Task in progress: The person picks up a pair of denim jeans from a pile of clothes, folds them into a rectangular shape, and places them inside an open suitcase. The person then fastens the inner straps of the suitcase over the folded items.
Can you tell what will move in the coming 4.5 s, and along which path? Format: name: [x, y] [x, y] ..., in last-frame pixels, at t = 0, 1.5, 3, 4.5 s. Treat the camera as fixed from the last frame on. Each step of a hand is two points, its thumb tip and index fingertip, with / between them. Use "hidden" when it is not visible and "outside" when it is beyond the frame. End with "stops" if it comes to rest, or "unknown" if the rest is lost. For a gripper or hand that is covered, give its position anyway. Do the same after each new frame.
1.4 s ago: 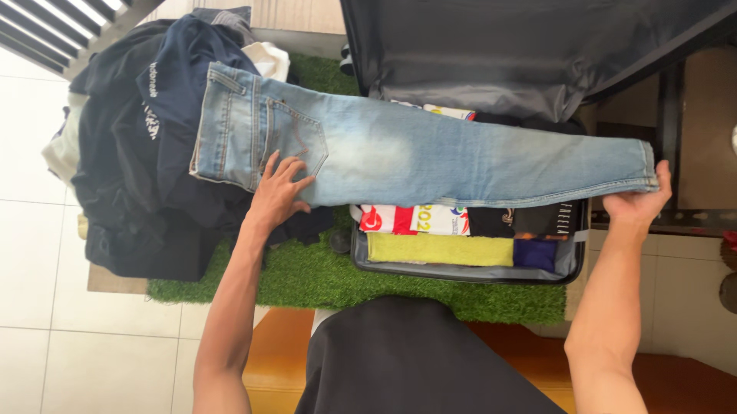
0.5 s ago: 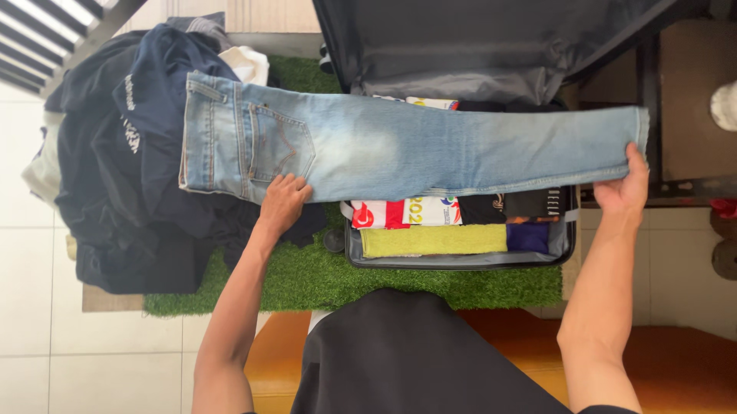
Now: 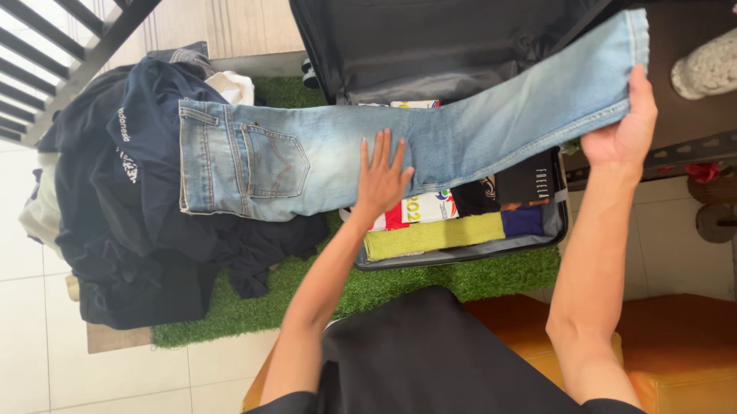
light blue denim jeans: [403, 152] [301, 158] [364, 126] [466, 159]
left hand: [412, 169]/[401, 138] [228, 158]/[213, 117] [275, 169]/[250, 168] [396, 190]/[393, 167]
right hand: [643, 71]/[621, 54] [378, 194]/[405, 151] [445, 83]/[427, 72] [539, 160]/[557, 138]

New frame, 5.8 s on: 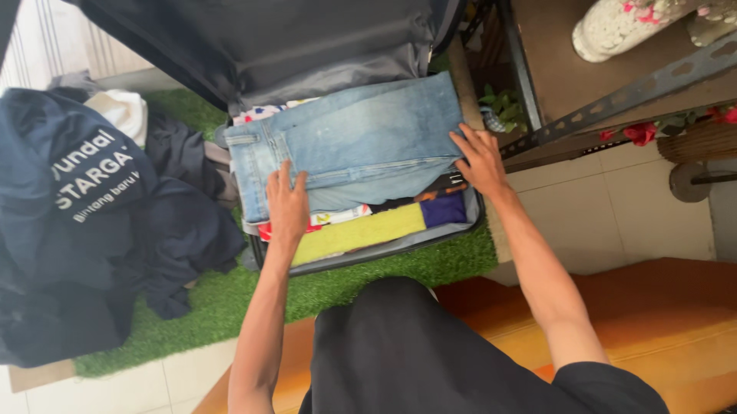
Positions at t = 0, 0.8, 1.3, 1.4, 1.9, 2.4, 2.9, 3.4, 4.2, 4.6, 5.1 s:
left hand: [299, 194]/[303, 174] [300, 168]/[270, 152] [295, 161]/[294, 130] [300, 166]/[297, 142] [297, 170]/[290, 151] [318, 156]/[294, 130] [315, 162]/[290, 139] [307, 161]/[284, 113] [291, 154]/[288, 117] [281, 146]/[279, 128] [284, 169]/[284, 163]
right hand: [457, 163]/[452, 135] [465, 161]/[456, 137] [464, 163]/[457, 138] [463, 163]/[456, 138] [462, 167]/[451, 138] [429, 123]/[434, 97] [407, 127]/[419, 94] [427, 110]/[421, 71] [431, 117]/[425, 101] [435, 106]/[424, 104] [449, 128]/[423, 114]

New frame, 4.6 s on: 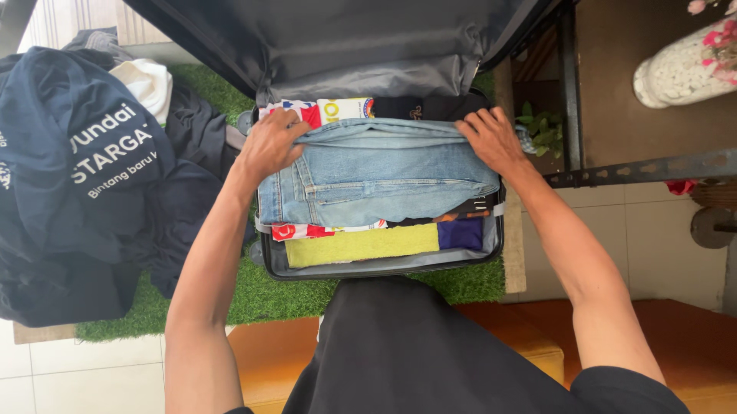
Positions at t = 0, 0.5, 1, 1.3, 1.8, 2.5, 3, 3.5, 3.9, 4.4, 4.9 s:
light blue denim jeans: [378, 171] [380, 180] [385, 179] [381, 187] [371, 198] [372, 203] [380, 214] [383, 211] [394, 202] [381, 178] [350, 181]
left hand: [305, 150]/[307, 131] [305, 174]/[306, 169] [318, 168]/[313, 153] [317, 185]/[329, 149] [311, 204]/[324, 165] [280, 209]/[311, 188] [305, 235]/[318, 198] [341, 236]/[337, 206] [352, 250]/[352, 196] [368, 243]/[345, 189] [382, 224]/[355, 203]
right hand: [472, 132]/[460, 128] [483, 158]/[459, 139] [462, 154]/[460, 125] [462, 172]/[459, 149] [475, 177]/[447, 159] [458, 200]/[443, 178] [454, 215]/[448, 182] [466, 196]/[457, 173] [467, 183]/[440, 163] [428, 105]/[404, 97] [348, 125]/[328, 99]

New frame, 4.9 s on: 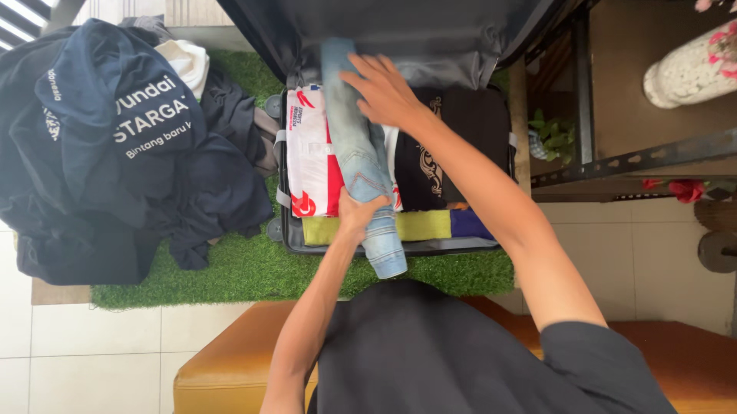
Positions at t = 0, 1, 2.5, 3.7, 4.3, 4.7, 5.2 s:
light blue denim jeans: [360, 159] [394, 154] [387, 166] [392, 143] [392, 136] [393, 136] [400, 214]
left hand: [389, 202]/[365, 183] [352, 123]/[358, 114] [339, 148]/[332, 149] [346, 162]/[341, 138] [356, 161]/[348, 114] [343, 157]/[343, 118] [350, 237]/[350, 203]
right hand: [362, 102]/[345, 75] [462, 229]/[457, 171] [461, 196]/[445, 149] [455, 129]/[453, 113] [447, 161]/[450, 107] [457, 154]/[444, 117] [477, 236]/[460, 196]

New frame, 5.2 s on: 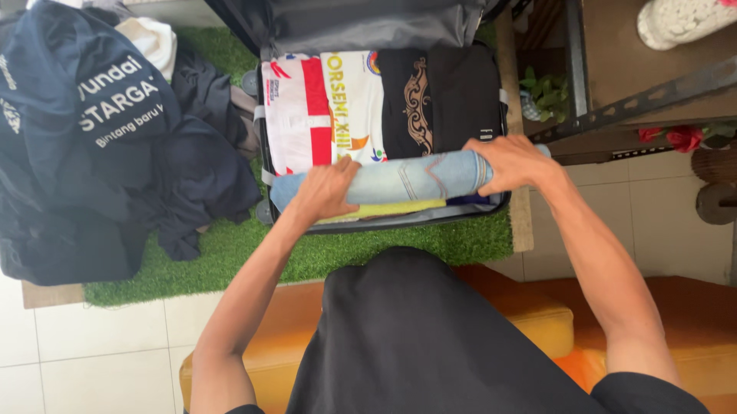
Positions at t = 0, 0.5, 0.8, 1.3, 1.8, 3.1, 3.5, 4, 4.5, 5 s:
light blue denim jeans: [403, 179] [399, 206] stops
gray suitcase strap with buckle: [267, 177] [267, 177] [267, 177] [267, 177] [267, 177] [267, 177] [267, 170] [237, 150] [237, 142] [255, 140]
gray suitcase strap with buckle: [513, 162] [513, 162] [513, 162] [513, 162] [513, 162] [513, 162] [514, 161] [529, 133] [538, 131] [543, 128]
left hand: [355, 203]/[354, 168] [353, 230]/[352, 197] [354, 235]/[346, 197] [339, 219]/[342, 198] [363, 182]/[340, 152] [255, 155]/[249, 168] [253, 157]/[258, 156] [208, 142]/[214, 137] [214, 136]/[205, 134] [249, 133]/[231, 129]
right hand: [485, 193]/[465, 154] [470, 220]/[454, 183] [469, 219]/[457, 178] [481, 211]/[473, 176] [447, 168]/[463, 133] [534, 137]/[521, 158] [512, 127]/[500, 132] [543, 119]/[547, 122] [552, 116]/[560, 105] [562, 116]/[569, 101]

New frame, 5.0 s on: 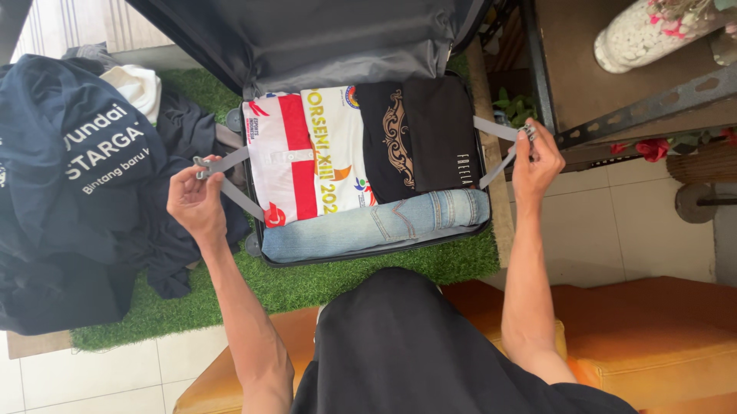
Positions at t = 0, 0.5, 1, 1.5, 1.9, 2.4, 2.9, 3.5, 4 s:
gray suitcase strap with buckle: [226, 177] [243, 166] [204, 181] [289, 154] [308, 162] [306, 162] [305, 163] stops
gray suitcase strap with buckle: [504, 147] [485, 143] [518, 136] [442, 132] [431, 150] stops
left hand: [220, 170]/[203, 168] [263, 170]/[237, 160] [178, 178]/[177, 163] [332, 161]/[337, 146] [366, 170]/[369, 148] [367, 171]/[370, 149] [371, 179]/[367, 155] [303, 163]/[274, 139] [360, 134]/[346, 103]
right hand: [521, 135]/[526, 121] [479, 156]/[481, 126] [542, 125]/[542, 105] [423, 147]/[421, 122] [385, 171]/[387, 156] [385, 173]/[385, 160] [378, 176]/[371, 152] [367, 124]/[371, 97] [368, 129]/[365, 101]

